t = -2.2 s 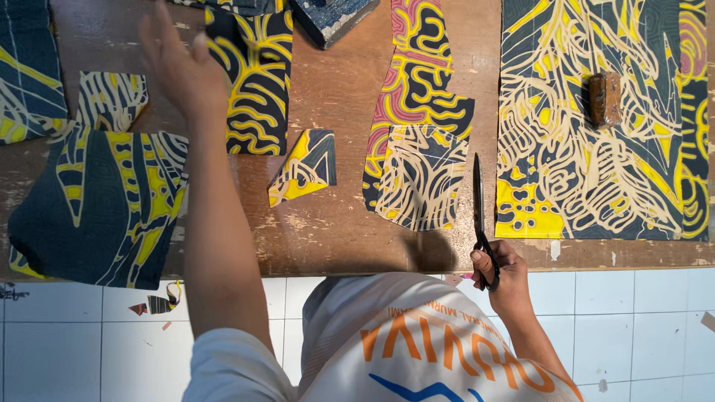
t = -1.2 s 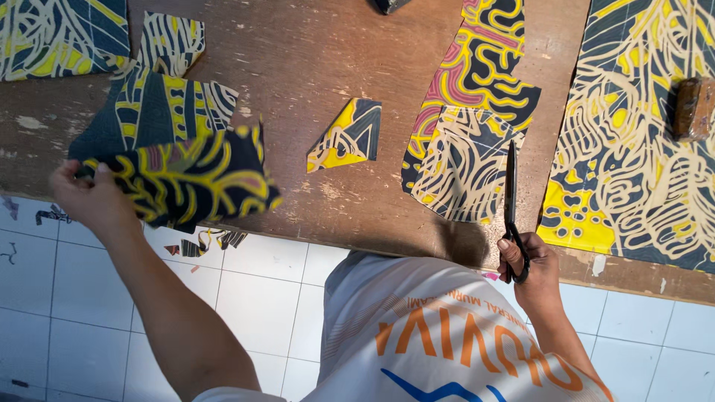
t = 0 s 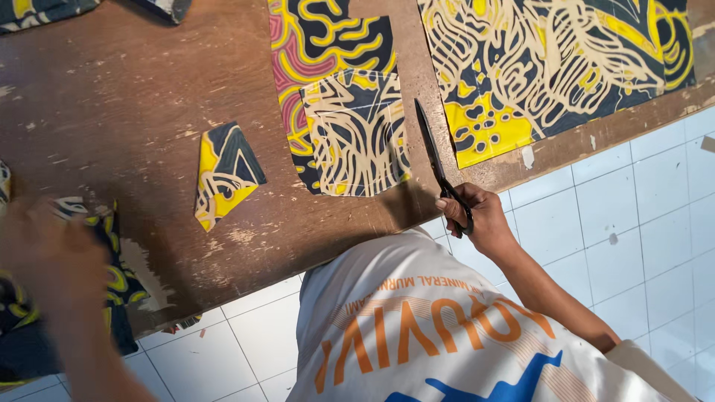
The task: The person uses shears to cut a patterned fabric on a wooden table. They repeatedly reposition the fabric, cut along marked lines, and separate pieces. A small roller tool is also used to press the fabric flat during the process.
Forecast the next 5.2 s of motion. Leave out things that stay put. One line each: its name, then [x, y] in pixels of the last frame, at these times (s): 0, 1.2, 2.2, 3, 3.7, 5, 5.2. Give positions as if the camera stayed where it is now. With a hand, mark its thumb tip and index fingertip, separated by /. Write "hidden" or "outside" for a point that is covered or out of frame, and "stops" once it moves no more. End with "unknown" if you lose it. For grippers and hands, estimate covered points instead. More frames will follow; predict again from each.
black-handled shears: [440, 176] [362, 278] [332, 276] [325, 273] [323, 261] [307, 211] [306, 209]
right hand: [439, 202]/[444, 205] [376, 304]/[379, 305] [339, 310]/[341, 308] [317, 293]/[330, 294] [320, 281]/[332, 286] [310, 233]/[316, 246] [308, 228]/[316, 245]

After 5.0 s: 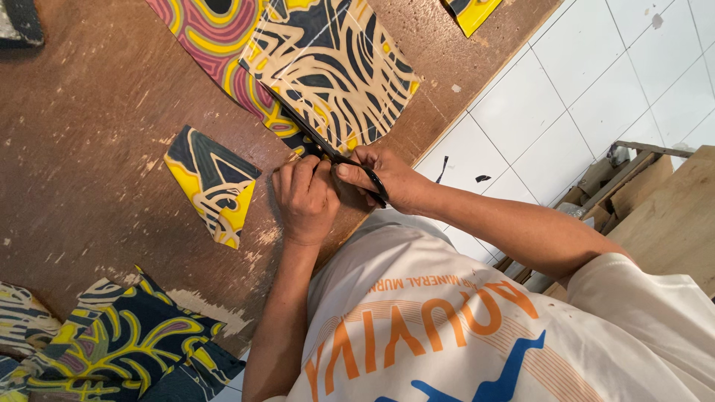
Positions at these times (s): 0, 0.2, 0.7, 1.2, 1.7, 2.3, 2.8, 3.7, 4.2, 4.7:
black-handled shears: [327, 148] [325, 146] [308, 133] [304, 132] [396, 110] outside outside outside outside outside
pink, yellow and black fabric strip: [212, 25] [212, 25] [212, 25] [212, 25] outside outside outside outside stops
cream-patterned pocket-shaped fabric piece: [333, 73] [333, 73] [333, 73] [333, 73] [333, 73] [335, 65] [337, 114] [330, 69] stops
left hand: [322, 174]/[324, 161] [323, 176]/[325, 162] [322, 176]/[324, 161] [320, 173]/[321, 170] [174, 138]/[149, 135] [385, 11]/outside [392, 70]/[354, 38] outside outside outside
right hand: [343, 170]/[356, 180] [339, 166]/[356, 179] [321, 155]/[338, 168] [315, 153]/[333, 164] [413, 133]/[428, 133] outside outside outside outside outside

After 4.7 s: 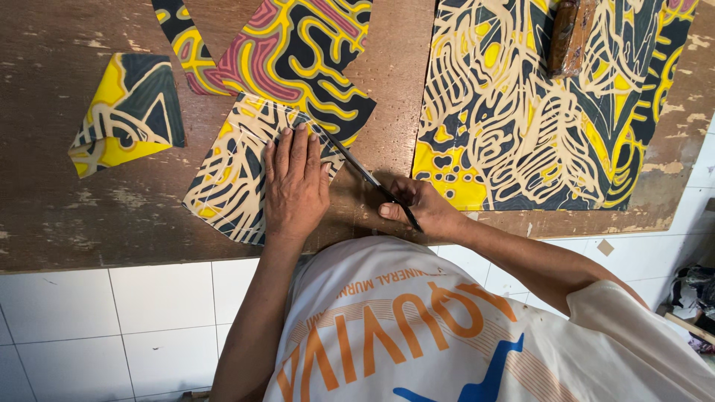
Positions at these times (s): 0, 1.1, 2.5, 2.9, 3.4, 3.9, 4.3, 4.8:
black-handled shears: [374, 182] [376, 143] [333, 100] [326, 96] [417, 111] [429, 171] [409, 208] [347, 173]
pink, yellow and black fabric strip: [307, 50] [307, 50] [307, 50] [307, 50] [325, 13] [307, 25] [123, 14] outside
small angular yellow and teal fabric scrap: [128, 114] [128, 114] [128, 114] [128, 114] [128, 114] [128, 114] [169, 124] outside
left hand: [327, 168]/[312, 138] [317, 149]/[287, 113] [315, 136]/[282, 99] [314, 136]/[282, 101] [316, 54]/[298, 25] [250, 62]/[226, 38] [103, 120]/[84, 120] outside
right hand: [379, 210]/[391, 206] [389, 170]/[399, 168] [352, 129]/[376, 115] [345, 124]/[364, 111] [429, 135]/[435, 141] [432, 189]/[435, 199] [401, 224]/[408, 231] [330, 213]/[355, 207]

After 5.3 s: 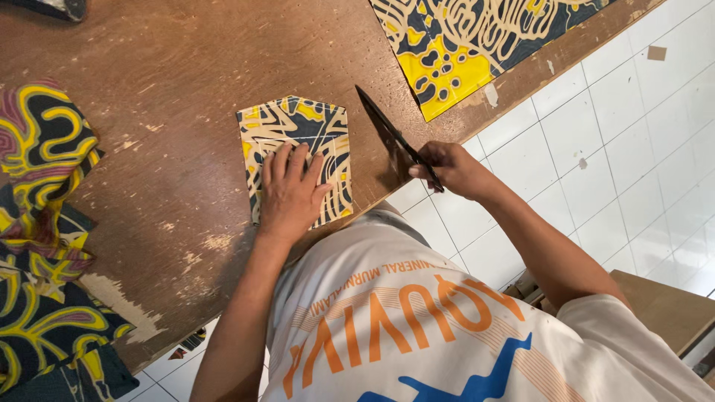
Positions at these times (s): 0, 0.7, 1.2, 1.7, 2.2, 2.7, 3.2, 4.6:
black-handled shears: [403, 143] [417, 159] [415, 156] [423, 144] [420, 147] [414, 149] [401, 94] [449, 39]
cream-patterned pocket-shaped fabric piece: [295, 160] [270, 155] [268, 152] [269, 152] [271, 155] [270, 157] [269, 158] [213, 165]
left hand: [330, 188]/[320, 158] [347, 157]/[336, 148] [344, 154]/[340, 145] [336, 150]/[334, 145] [343, 154]/[338, 148] [338, 153]/[335, 149] [342, 161]/[336, 154] [228, 185]/[223, 183]
right hand: [411, 171]/[420, 171] [433, 177]/[435, 179] [427, 181]/[434, 173] [432, 172]/[439, 163] [426, 173]/[433, 161] [423, 172]/[433, 168] [401, 138]/[419, 121] [357, 162]/[353, 135]

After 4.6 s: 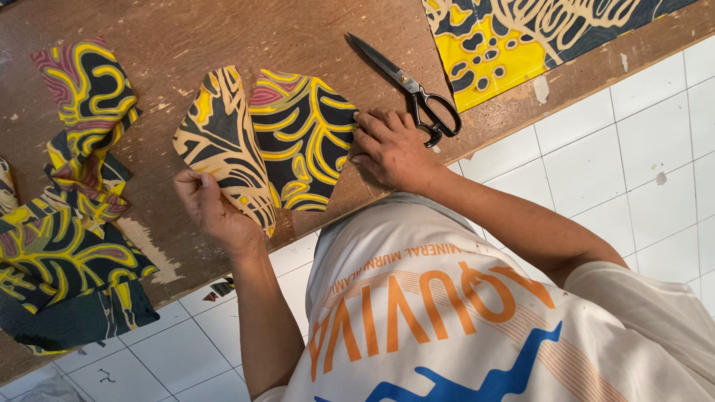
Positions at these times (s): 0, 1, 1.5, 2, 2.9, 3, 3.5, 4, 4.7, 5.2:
black-handled shears: [410, 86] [410, 86] [410, 86] [410, 86] [410, 86] [410, 86] [410, 86] [410, 86] [443, 63] [391, 37]
cream-patterned pocket-shaped fabric piece: [223, 145] [317, 135] [327, 116] [312, 77] [332, 100] [330, 88] outside outside outside outside
dark pocket-shaped fabric piece with yellow swirls: [302, 140] hidden hidden hidden [296, 79] [299, 88] outside outside outside outside
left hand: [204, 177]/[203, 174] [281, 125]/[256, 106] [298, 97]/[288, 103] [283, 96]/[247, 74] [337, 112]/[309, 53] [324, 111]/[290, 62] [272, 99]/[249, 81] [253, 121]/[233, 107] [245, 118]/[230, 105] outside
right hand: [358, 162]/[355, 133] [377, 139]/[374, 113] [361, 116]/[369, 78] [397, 133]/[402, 104] [333, 77]/[320, 76] [326, 62]/[313, 63] outside [266, 13]/outside [435, 77]/[439, 63] [391, 77]/[396, 62]

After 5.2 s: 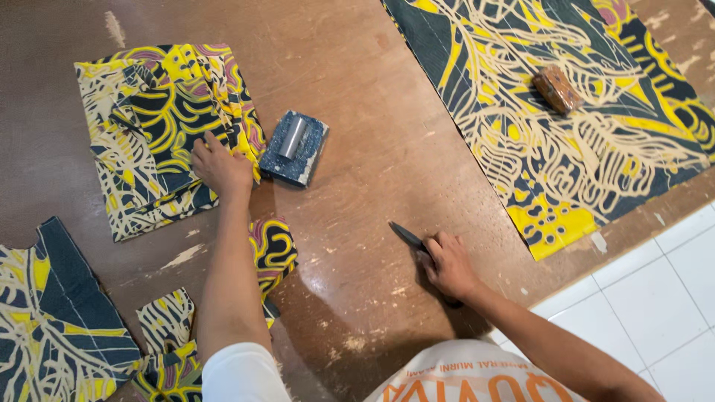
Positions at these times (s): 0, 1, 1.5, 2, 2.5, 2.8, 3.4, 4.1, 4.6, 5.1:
black-handled shears: [425, 248] [425, 236] [417, 259] [415, 274] [456, 271] [464, 254] [550, 251] [712, 213] outside outside
cream-patterned pocket-shaped fabric piece: [221, 112] [160, 114] [180, 131] [189, 149] [199, 169] [199, 169] hidden hidden hidden hidden
left hand: [237, 153]/[207, 134] [172, 144]/[137, 128] [204, 136]/[179, 121] [289, 194]/[276, 177] [420, 271]/[398, 258] [418, 257]/[398, 246] [473, 256]/[445, 240] [602, 222]/[575, 201] [689, 161]/[678, 150] [683, 196]/[681, 180]
right hand: [422, 256]/[425, 245] [427, 250]/[430, 236] [405, 273]/[414, 265] [381, 273]/[389, 264] [522, 240]/[522, 222] [630, 159]/[637, 142] [670, 219]/[674, 207] [631, 269]/[621, 247] [714, 179]/[705, 189] outside

